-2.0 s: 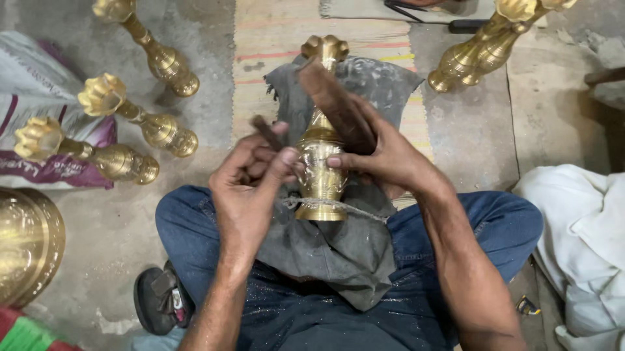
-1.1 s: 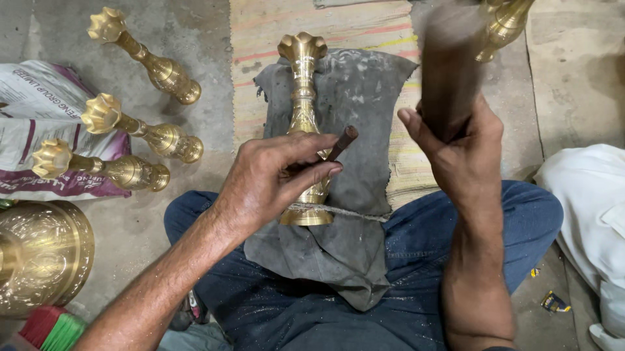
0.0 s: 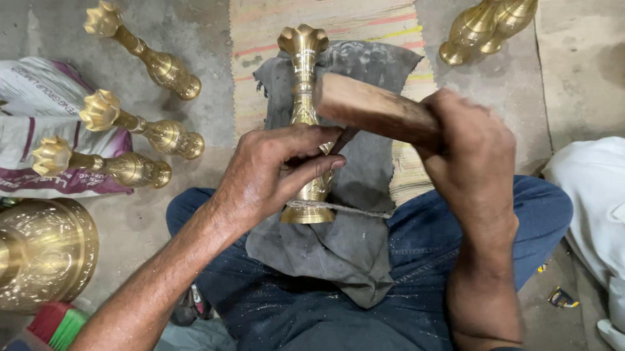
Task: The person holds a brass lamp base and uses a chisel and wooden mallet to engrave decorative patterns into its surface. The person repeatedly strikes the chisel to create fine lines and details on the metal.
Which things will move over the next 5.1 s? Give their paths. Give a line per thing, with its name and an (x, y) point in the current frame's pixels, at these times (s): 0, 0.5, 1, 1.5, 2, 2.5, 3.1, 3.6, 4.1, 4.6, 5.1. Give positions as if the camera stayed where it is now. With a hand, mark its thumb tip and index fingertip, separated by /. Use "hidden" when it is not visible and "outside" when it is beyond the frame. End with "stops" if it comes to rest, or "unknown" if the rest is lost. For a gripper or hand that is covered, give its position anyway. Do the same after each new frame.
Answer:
small metal chisel: (340, 143) (343, 144) (344, 146) (342, 151) (346, 148) (347, 148) (347, 151) (347, 153) (346, 153) (343, 156) (340, 159)
wooden block mallet: (386, 112) (416, 96) (428, 114) (384, 119) (476, 97) (454, 103) (457, 119) (497, 93) (397, 131) (390, 139) (406, 135)
left hand: (337, 168)/(337, 142) (338, 168)/(340, 138) (339, 172)/(343, 140) (338, 172)/(344, 141) (336, 172)/(345, 140) (335, 172)/(344, 144) (335, 175)/(346, 143) (334, 176)/(344, 151) (332, 175)/(348, 147) (326, 174)/(341, 155) (324, 172)/(339, 155)
right hand: (411, 122)/(431, 114) (399, 126)/(424, 110) (395, 130)/(423, 117) (400, 122)/(422, 117) (406, 125)/(425, 120) (403, 132)/(425, 122) (409, 123)/(423, 121) (413, 127)/(432, 121) (407, 132)/(418, 121) (414, 116)/(435, 115) (405, 117)/(422, 119)

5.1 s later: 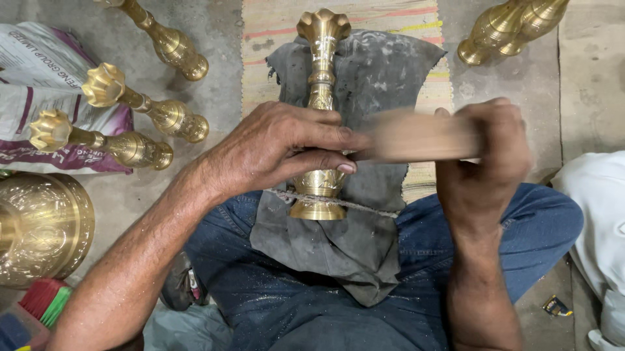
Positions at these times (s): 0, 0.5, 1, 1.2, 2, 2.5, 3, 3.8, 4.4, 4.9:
engraved brass lamp base: (320, 111) (320, 111) (321, 124) (322, 121) (327, 116) stops
small metal chisel: (358, 156) (361, 156) (240, 128) (264, 142) (305, 132) (304, 127) (306, 126) (314, 129) (319, 134) (323, 137)
wooden block mallet: (430, 137) (525, 107) (323, 89) (330, 88) (315, 82) (308, 24) outside (343, 67) (351, 51) (355, 84)
left hand: (341, 169)/(358, 153) (337, 172)/(356, 150) (251, 129)/(241, 107) (279, 149)/(266, 125) (323, 141)/(301, 129) (323, 141)/(303, 121) (323, 142)/(302, 119) (330, 144)/(311, 115) (332, 156)/(315, 125) (336, 152)/(320, 128)
right hand: (430, 117)/(448, 121) (435, 133)/(457, 132) (326, 162)/(346, 68) (333, 160)/(339, 67) (383, 60)/(376, 17) (386, 23)/outside (396, 36)/(418, 21) (406, 55)/(420, 15) (414, 66)/(417, 24) (416, 67)/(427, 31)

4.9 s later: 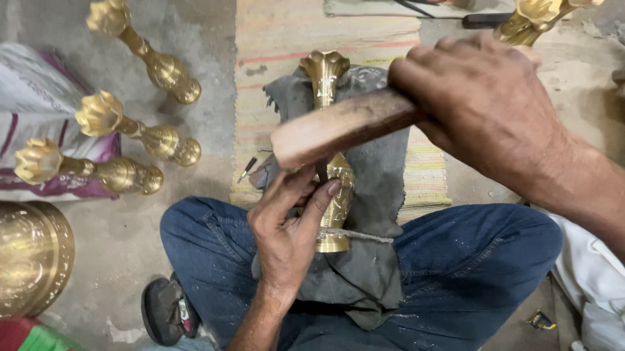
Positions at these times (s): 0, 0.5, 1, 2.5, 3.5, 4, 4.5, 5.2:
small metal chisel: (322, 172) (327, 168) (331, 171) (337, 177) (345, 189) (350, 187) (350, 189) hidden
wooden block mallet: (352, 123) (363, 95) (401, 57) (399, 102) (532, 123) (486, 133) (489, 116) (391, 171)
left hand: (335, 186)/(319, 164) (339, 192)/(323, 161) (337, 193)/(325, 166) (338, 198)/(334, 167) (335, 212)/(341, 179) (338, 210)/(344, 177) (342, 213)/(346, 184) (341, 214)/(349, 181)
right hand: (407, 110)/(417, 81) (405, 114)/(423, 87) (409, 129)/(410, 102) (412, 139)/(431, 107) (434, 145)/(462, 122) (424, 154)/(438, 143) (424, 164)/(440, 150) (426, 176)/(438, 157)

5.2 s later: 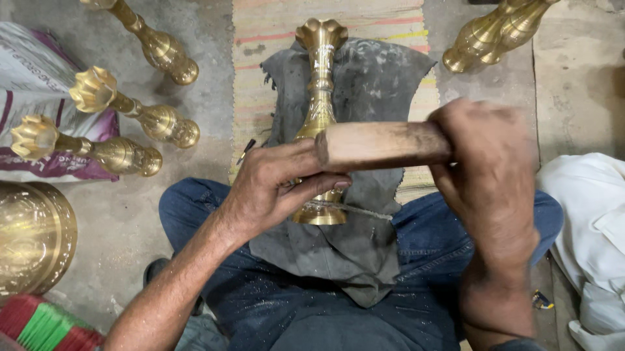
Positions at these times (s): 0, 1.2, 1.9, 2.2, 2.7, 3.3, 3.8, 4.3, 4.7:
small metal chisel: hidden (338, 158) (343, 157) (337, 165) (346, 160) (335, 165) (264, 83) (279, 141) hidden
wooden block mallet: (391, 145) (536, 104) (502, 78) (393, 137) (424, 123) (390, 134) (326, 111) (355, 99) (343, 138)
left hand: (339, 188)/(347, 154) (327, 182)/(335, 148) (332, 181)/(342, 150) (331, 182)/(343, 148) (331, 184)/(345, 148) (325, 178)/(331, 163) (266, 85)/(270, 61) (294, 143)/(284, 138) (324, 185)/(312, 169)
right hand: (427, 149)/(439, 129) (423, 118)/(449, 104) (427, 135)/(446, 121) (432, 134)/(445, 119) (431, 120)/(460, 103) (423, 140)/(432, 120) (329, 174)/(335, 87) (360, 154)/(376, 113) (391, 107)/(385, 77)

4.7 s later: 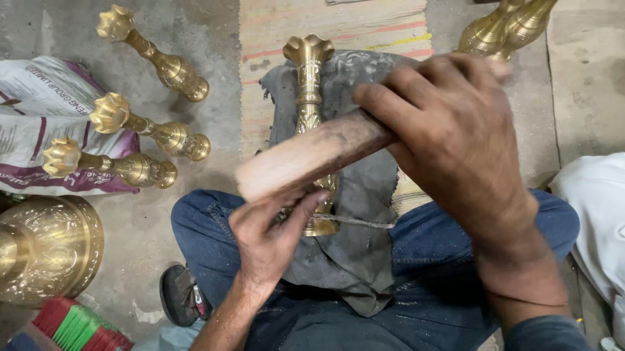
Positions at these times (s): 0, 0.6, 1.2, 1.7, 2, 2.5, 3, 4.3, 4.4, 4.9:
small metal chisel: hidden hidden hidden (322, 172) (322, 172) (324, 178) (328, 180) (335, 171) hidden hidden
wooden block mallet: (327, 151) (356, 156) (352, 133) (504, 48) (413, 96) (352, 138) (352, 142) (441, 90) (350, 148) (351, 146)
left hand: (319, 196)/(306, 181) (323, 200)/(314, 182) (318, 192)/(308, 171) (326, 192)/(315, 164) (325, 193)/(316, 168) (329, 194)/(320, 165) (330, 195)/(325, 169) (329, 196)/(328, 162) (329, 193)/(328, 163) (330, 196)/(331, 169)
right hand: (374, 118)/(363, 91) (398, 119)/(407, 94) (388, 120)/(389, 92) (390, 111)/(404, 97) (390, 126)/(398, 97) (385, 119)/(400, 101) (388, 124)/(393, 107) (387, 124)/(395, 111) (386, 124)/(393, 110) (384, 119)/(399, 113)

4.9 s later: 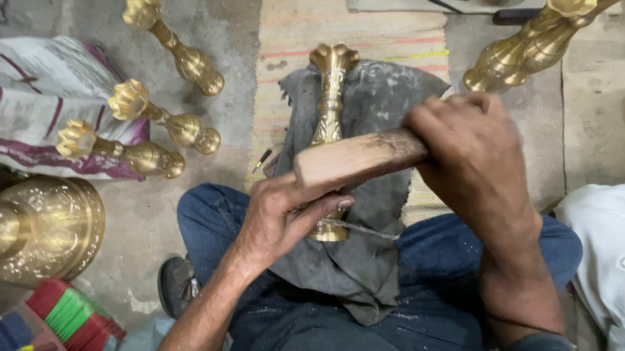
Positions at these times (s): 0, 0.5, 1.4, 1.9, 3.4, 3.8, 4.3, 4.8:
small metal chisel: hidden hidden (350, 172) (350, 173) (356, 175) (357, 177) (357, 178) (277, 88)
wooden block mallet: (368, 157) (369, 165) (415, 128) (400, 144) (479, 133) (481, 137) (461, 120) (337, 126)
left hand: (344, 204)/(347, 178) (336, 207)/(341, 182) (341, 198)/(346, 169) (345, 194)/(350, 168) (345, 199)/(356, 170) (343, 199)/(355, 169) (342, 200)/(352, 176) (282, 97)/(287, 77)
right hand: (403, 134)/(419, 130) (397, 131)/(411, 123) (436, 148)/(457, 120) (445, 151)/(454, 136) (428, 164)/(447, 147) (430, 163)/(447, 150) (418, 167)/(431, 129) (334, 189)/(351, 100)

